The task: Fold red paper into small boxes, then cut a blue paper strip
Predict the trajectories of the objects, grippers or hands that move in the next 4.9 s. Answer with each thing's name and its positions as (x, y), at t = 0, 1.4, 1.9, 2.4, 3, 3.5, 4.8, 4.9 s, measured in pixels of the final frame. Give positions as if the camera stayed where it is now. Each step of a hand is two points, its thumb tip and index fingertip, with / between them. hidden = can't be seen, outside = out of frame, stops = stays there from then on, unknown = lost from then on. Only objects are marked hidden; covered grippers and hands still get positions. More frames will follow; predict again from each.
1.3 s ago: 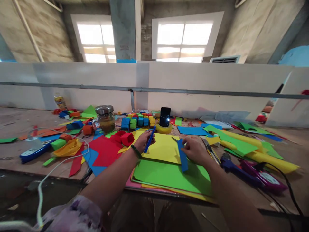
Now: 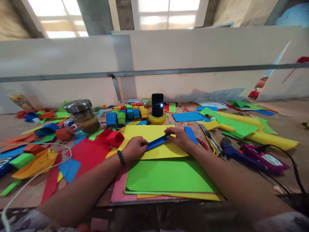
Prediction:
folded blue paper strip: (156, 142) (157, 144) (160, 147) stops
dark blue hot glue gun: (234, 153) (232, 153) (207, 148) (178, 142) (177, 137) (179, 136) (178, 139) (176, 143)
left hand: (147, 146)/(150, 147) (146, 149)/(149, 149) (150, 157)/(153, 154) (155, 158)/(159, 152) stops
right hand: (168, 136)/(164, 132) (238, 158)/(239, 153) unknown

